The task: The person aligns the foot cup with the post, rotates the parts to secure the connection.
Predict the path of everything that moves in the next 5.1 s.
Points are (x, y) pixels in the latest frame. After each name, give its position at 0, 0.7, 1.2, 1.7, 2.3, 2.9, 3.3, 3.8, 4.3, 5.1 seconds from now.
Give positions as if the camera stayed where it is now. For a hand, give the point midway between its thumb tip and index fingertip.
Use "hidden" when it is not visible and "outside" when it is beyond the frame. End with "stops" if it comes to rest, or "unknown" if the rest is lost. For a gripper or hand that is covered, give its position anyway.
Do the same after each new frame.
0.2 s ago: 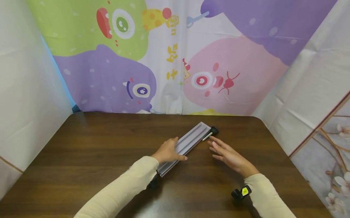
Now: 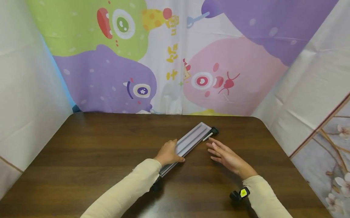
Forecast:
silver aluminum post: (184, 147) (183, 146) (184, 146) (183, 142) (182, 141) (182, 141) (183, 142) (179, 141) (174, 138) (171, 132)
left hand: (179, 148) (179, 147) (180, 146) (178, 143) (178, 143) (178, 143) (179, 142) (170, 142) stops
right hand: (207, 139) (204, 141) (203, 141) (197, 138) (190, 134) (188, 135) (188, 136) (185, 129) (178, 125) (172, 123)

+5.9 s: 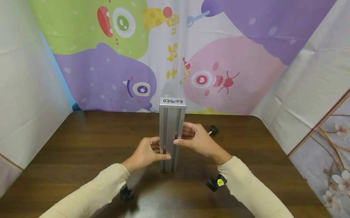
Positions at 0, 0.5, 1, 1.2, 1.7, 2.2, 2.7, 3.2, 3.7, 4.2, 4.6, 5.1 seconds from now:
left hand: (169, 148) (171, 151) (170, 151) (170, 151) (169, 155) stops
right hand: (171, 132) (173, 136) (172, 135) (173, 135) (173, 135) (189, 127) (211, 123) (211, 127) (211, 129) (211, 129) (208, 130) (207, 132)

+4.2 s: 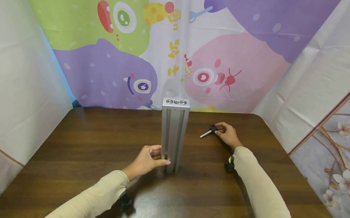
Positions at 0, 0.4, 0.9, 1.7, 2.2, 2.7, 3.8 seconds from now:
black foot cup with threaded stem: (211, 130) (209, 131) (209, 132) (208, 128) (211, 106) (204, 82) (180, 76)
right hand: (212, 127) (209, 129) (208, 130) (209, 125) (214, 103) (213, 79) (181, 71)

